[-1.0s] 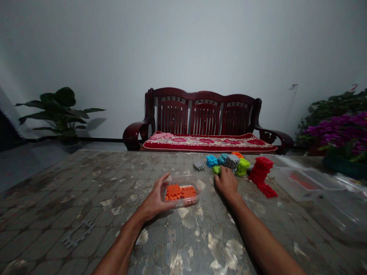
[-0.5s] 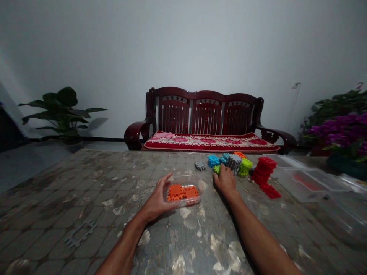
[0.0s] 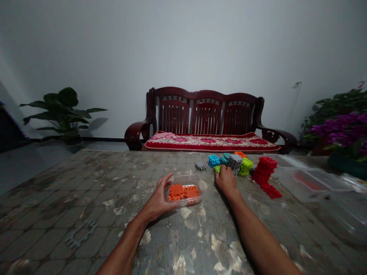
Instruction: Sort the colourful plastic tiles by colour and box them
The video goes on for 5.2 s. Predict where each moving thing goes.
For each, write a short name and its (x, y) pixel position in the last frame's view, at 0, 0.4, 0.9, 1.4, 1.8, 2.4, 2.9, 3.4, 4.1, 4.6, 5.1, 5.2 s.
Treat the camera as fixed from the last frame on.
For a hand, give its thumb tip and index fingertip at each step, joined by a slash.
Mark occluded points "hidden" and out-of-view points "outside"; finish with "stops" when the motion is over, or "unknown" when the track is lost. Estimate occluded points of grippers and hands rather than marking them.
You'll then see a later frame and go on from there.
short stack of lime green tiles: (218, 169) (217, 170) (204, 172) stops
tall stack of grey tiles: (235, 163) (235, 163) (235, 163) (235, 163) (234, 164) (233, 164) (228, 164) (219, 165) stops
right hand: (218, 173)/(221, 171) (216, 173)/(221, 170) (205, 178)/(206, 170) (235, 174)/(241, 170) (230, 174)/(240, 170) (230, 172)/(238, 169) (226, 174)/(232, 170) (217, 174)/(223, 168) (235, 180)/(236, 171) (244, 177)/(246, 172) unknown

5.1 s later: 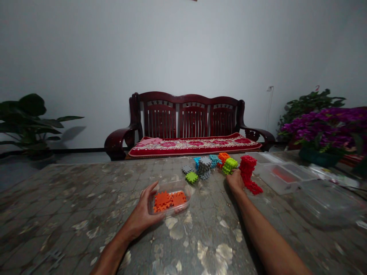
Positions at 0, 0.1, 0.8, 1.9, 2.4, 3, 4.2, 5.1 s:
tall stack of lime green tiles: (229, 166) (229, 166) (227, 166) (227, 166) (226, 168) (217, 169) stops

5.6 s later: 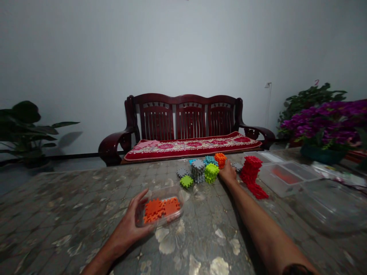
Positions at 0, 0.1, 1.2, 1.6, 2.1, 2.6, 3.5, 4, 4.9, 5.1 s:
small clear plastic tub: (162, 206) (162, 205) (161, 205) (162, 208) (163, 213) (168, 217) (170, 215) stops
stack of orange tiles: (220, 160) (220, 160) (226, 169) (229, 175) (224, 184) (200, 193) (194, 196) stops
left hand: (157, 219)/(145, 192) (157, 219)/(146, 192) (155, 220)/(147, 191) (157, 222)/(149, 191) (157, 228)/(150, 193) (160, 235)/(155, 195) (162, 234)/(155, 195) stops
right hand: (216, 167)/(226, 162) (215, 167)/(226, 162) (224, 175)/(233, 171) (227, 181)/(236, 177) (223, 189)/(230, 183) (206, 199)/(208, 187) (202, 185)/(203, 174) (201, 190)/(201, 174) (196, 190)/(191, 181) (199, 189)/(198, 178)

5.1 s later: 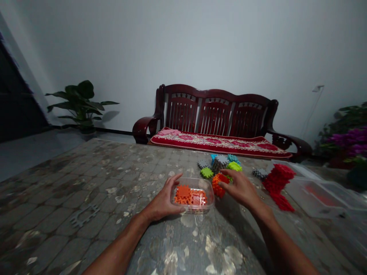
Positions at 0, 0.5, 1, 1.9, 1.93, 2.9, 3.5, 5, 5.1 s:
orange open-frame tile: hidden (221, 178) (203, 187) hidden hidden hidden hidden hidden hidden
orange plastic tile: hidden hidden hidden (219, 179) (219, 179) (203, 187) hidden hidden hidden
orange plastic tile: hidden hidden hidden hidden hidden hidden (220, 180) (200, 194) (200, 194)
right hand: (221, 182)/(220, 172) (224, 185)/(223, 171) (208, 194)/(204, 173) (222, 181)/(222, 169) (222, 182)/(222, 169) (210, 196)/(204, 178) (222, 187)/(220, 173) (207, 186)/(202, 175) (215, 181)/(211, 171)

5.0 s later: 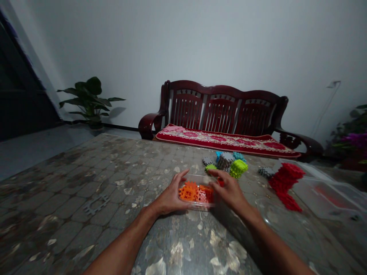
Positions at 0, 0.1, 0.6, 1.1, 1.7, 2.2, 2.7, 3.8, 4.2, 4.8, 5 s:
small clear plastic tub: (198, 192) (199, 192) (199, 192) (199, 192) (199, 192) (198, 192) (198, 192) (196, 191) (196, 191) (192, 187) (192, 187)
orange plastic tile: hidden hidden (224, 178) (225, 178) (206, 188) (206, 188) hidden hidden hidden hidden hidden
orange plastic tile: hidden hidden hidden hidden hidden (224, 179) (222, 178) (224, 179) (210, 183) (197, 185) hidden
left hand: (194, 208)/(189, 171) (194, 208)/(188, 171) (194, 207)/(187, 171) (194, 207)/(187, 171) (194, 207)/(188, 171) (195, 207)/(187, 172) (194, 207)/(187, 171) (190, 205)/(186, 171) (191, 205)/(186, 171) (186, 200)/(181, 168) (186, 201)/(181, 168)
right hand: (212, 182)/(207, 172) (220, 177)/(216, 167) (228, 184)/(226, 169) (230, 184)/(228, 168) (217, 190)/(209, 174) (230, 184)/(227, 171) (231, 185)/(227, 172) (228, 185)/(226, 172) (215, 192)/(211, 175) (225, 176)/(221, 170) (217, 173)/(216, 169)

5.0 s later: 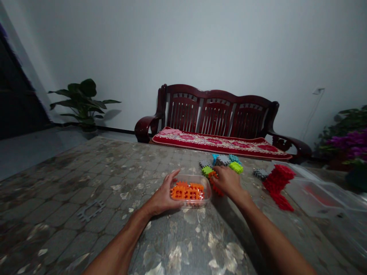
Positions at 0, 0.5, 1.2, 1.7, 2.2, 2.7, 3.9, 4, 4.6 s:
small clear plastic tub: (190, 190) (190, 190) (190, 190) (190, 190) (182, 191) (189, 191) (193, 191) stops
orange plastic tile: (213, 176) (210, 175) (205, 174) (195, 187) (179, 188) stops
orange plastic tile: hidden hidden hidden hidden (225, 185) (225, 185) (224, 184) (224, 185) (201, 189)
right hand: (214, 175)/(213, 171) (213, 173)/(210, 175) (208, 170)/(206, 170) (204, 181)/(198, 179) (185, 190)/(181, 186) (192, 177)/(188, 172) (229, 191)/(226, 184) (230, 190)/(226, 183) (214, 193)/(204, 179)

